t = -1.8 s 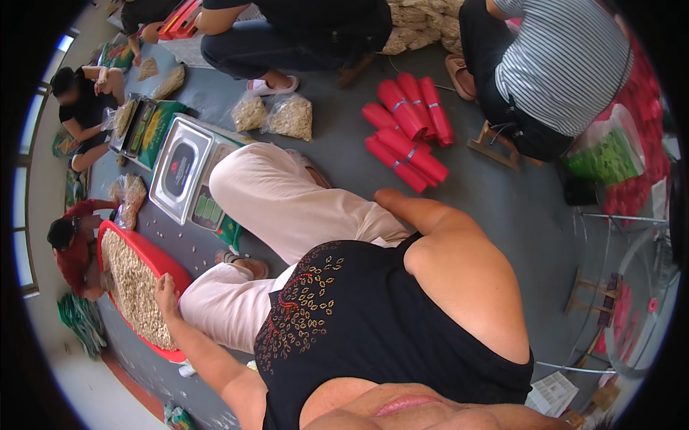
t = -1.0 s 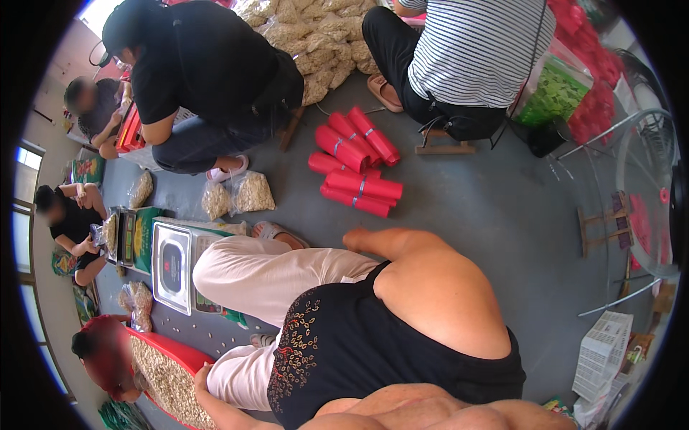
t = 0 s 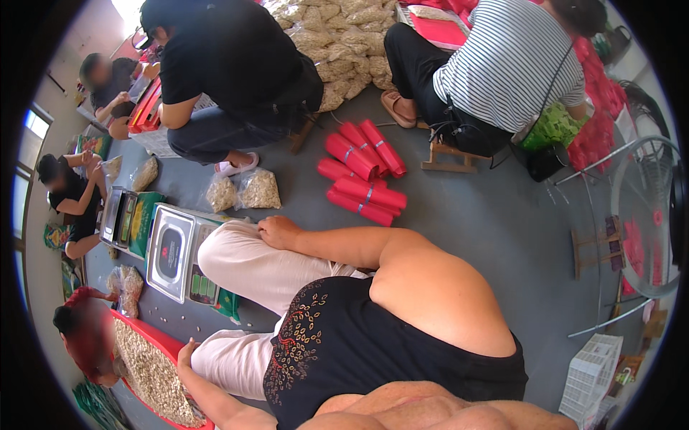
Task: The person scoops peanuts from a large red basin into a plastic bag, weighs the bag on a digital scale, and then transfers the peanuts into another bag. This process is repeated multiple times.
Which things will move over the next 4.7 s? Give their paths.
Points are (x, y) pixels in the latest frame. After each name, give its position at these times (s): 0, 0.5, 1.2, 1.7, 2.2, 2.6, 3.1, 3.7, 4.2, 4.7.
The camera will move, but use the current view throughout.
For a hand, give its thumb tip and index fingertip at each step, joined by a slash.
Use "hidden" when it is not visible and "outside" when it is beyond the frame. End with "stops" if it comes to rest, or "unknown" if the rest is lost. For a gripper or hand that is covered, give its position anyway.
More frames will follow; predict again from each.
left hand: (194, 345)/(205, 346) (191, 339)/(196, 341) (274, 367)/(276, 367) (298, 360)/(300, 362) (267, 375)/(271, 375) outside unknown
right hand: (261, 233)/(262, 232) (273, 238)/(273, 238) (194, 236)/(192, 229) (195, 232)/(195, 224) (192, 223)/(195, 214) (190, 254)/(188, 249) (220, 356)/(219, 355) (204, 372)/(196, 375) (201, 372)/(191, 377) (203, 381)/(197, 386)

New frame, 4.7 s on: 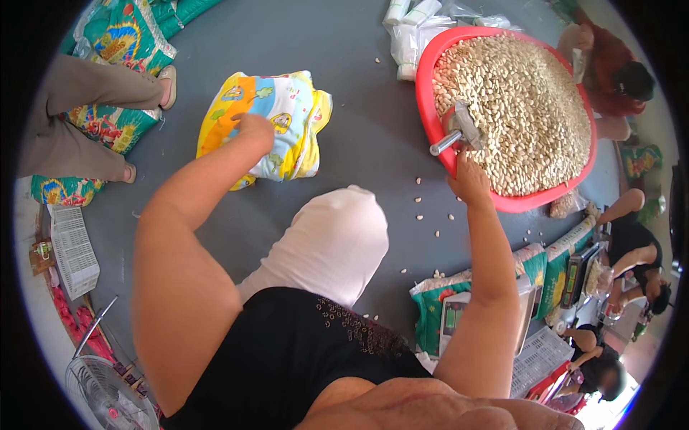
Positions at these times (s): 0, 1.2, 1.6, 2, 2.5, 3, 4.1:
stack of clear plastic bags: (415, 43) (415, 43) (415, 43) (415, 43) (423, 29) (415, 36) (378, 153)
left hand: (261, 144)/(254, 131) (427, 67)/(432, 51) (429, 62)/(429, 63) (425, 72)/(432, 59) (432, 60)/(433, 59) (408, 87)/(409, 84) (362, 182)/(370, 182)
right hand: (454, 174)/(463, 154) (456, 192)/(455, 180) (458, 190)/(457, 176) (457, 194)/(458, 181) (458, 190)/(458, 175) (457, 186)/(455, 170) (451, 172)/(456, 160)

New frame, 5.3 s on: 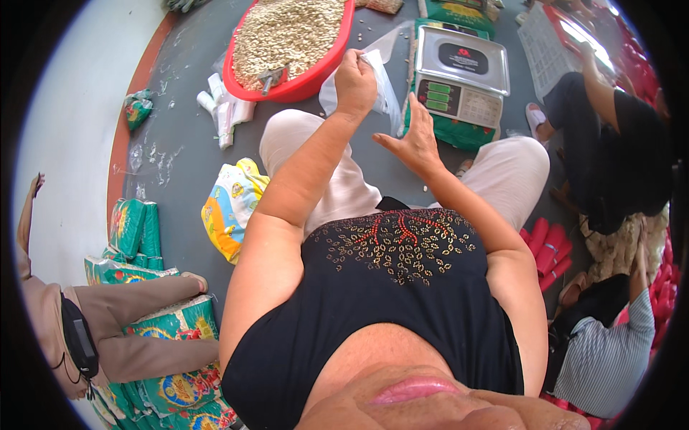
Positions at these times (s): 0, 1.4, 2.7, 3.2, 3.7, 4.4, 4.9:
stack of clear plastic bags: (364, 91) (344, 85) (425, 166) (386, 156) (385, 134) (410, 130) (410, 130)
single clear plastic bag: (388, 41) (378, 72) (478, 107) (471, 100) (465, 101) (457, 98) (449, 84)
left hand: (360, 59)/(363, 56) (347, 104)/(348, 99) (427, 157)/(431, 157) (412, 160)/(409, 155) (412, 168)/(419, 154) (414, 103)/(411, 97) (450, 96)/(442, 56)
right hand: (381, 134)/(416, 95) (386, 96)/(387, 90) (512, 86)/(510, 80) (507, 87)/(499, 72) (501, 85)/(493, 71) (477, 71)/(470, 64) (462, 66)/(457, 53)

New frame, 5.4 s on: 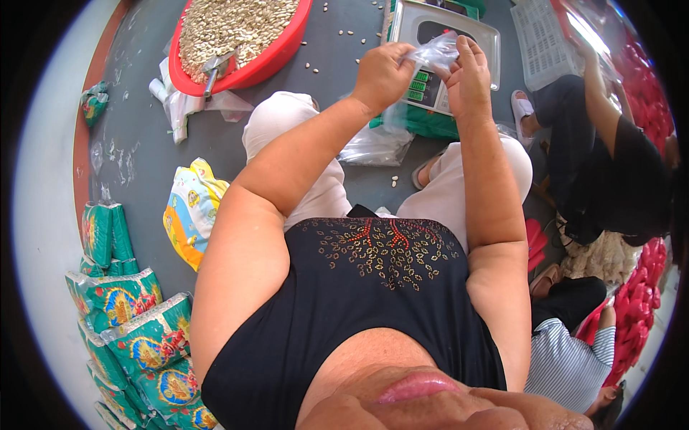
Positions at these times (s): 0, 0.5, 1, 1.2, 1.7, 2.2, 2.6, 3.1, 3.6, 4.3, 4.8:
single clear plastic bag: (425, 64) (421, 81) (429, 88) (437, 95) (435, 100) (444, 108) (438, 50) (416, 29) (418, 91) (392, 65) (416, 63)
left hand: (417, 64)/(414, 55) (427, 69)/(415, 76) (379, 26)/(367, 22) (436, 68)/(415, 52) (412, 44)/(388, 25) (410, 58)/(413, 65) (405, 44)/(388, 45) (417, 43)/(409, 52) (415, 56)/(405, 61) (357, 22)/(357, 25) (375, 19)/(375, 25)
right hand: (456, 43)/(458, 40) (440, 51)/(431, 56) (469, 51)/(469, 59) (460, 50)/(467, 67) (498, 57)/(491, 53) (524, 65)/(516, 61) (476, 64)/(488, 50) (420, 71)/(433, 61) (442, 59)/(437, 67) (430, 64)/(431, 65) (471, 47)/(466, 57)

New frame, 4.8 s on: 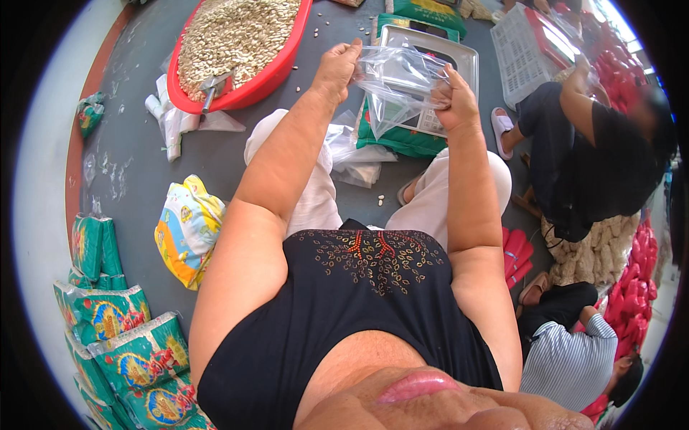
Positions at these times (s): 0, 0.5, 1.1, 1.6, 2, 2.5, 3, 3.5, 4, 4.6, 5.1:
metal scoop: (215, 85) (215, 85) (229, 68) (224, 55) (215, 50) (296, 21) (394, 65) (408, 55) (448, 52) (395, 31) (240, 64)
single clear plastic bag: (398, 84) (383, 84) (332, 94) (343, 80) (357, 65) (416, 61) (425, 64) (418, 55) (442, 68) (446, 69) (454, 73)
left hand: (362, 44)/(362, 49) (368, 96)/(365, 91) (232, 75)/(226, 85) (233, 71)/(229, 81) (222, 70)/(216, 79) (286, 56)/(277, 63) (361, 82)/(348, 80) (387, 65)/(374, 60) (428, 44)/(425, 38) (358, 34)/(349, 30) (232, 76)/(225, 78)
right hand: (448, 66)/(443, 76) (423, 59)/(416, 67) (358, 61)/(354, 69) (366, 47)/(361, 55) (388, 30)/(382, 40) (431, 33)/(424, 39) (433, 35)/(427, 39) (431, 34)/(424, 36) (466, 48)/(461, 50) (474, 57)/(471, 59) (478, 59)/(475, 62)

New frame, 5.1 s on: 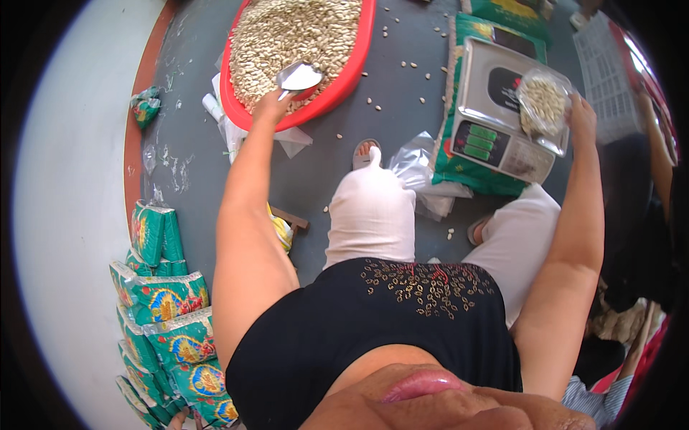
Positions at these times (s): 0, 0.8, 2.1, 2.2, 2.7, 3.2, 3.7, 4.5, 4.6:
metal scoop: (299, 77) (290, 52) (554, 103) (556, 105) (553, 108) (520, 82) (292, 75) (319, 61) (312, 62)
left hand: (291, 94)/(284, 93) (295, 79)/(290, 88) (536, 88)/(518, 66) (546, 85)/(529, 65) (557, 92)/(543, 73) (492, 63)/(468, 51) (289, 87)/(270, 89) (321, 73)/(311, 82) (319, 74)/(312, 84)
right hand: (572, 93)/(567, 94) (571, 94)/(567, 97) (571, 93)/(569, 92) (574, 95)/(570, 96) (574, 93)/(571, 95) (572, 96)/(573, 101) (571, 101)/(575, 108) (578, 111)/(578, 115) (577, 111)/(577, 115)

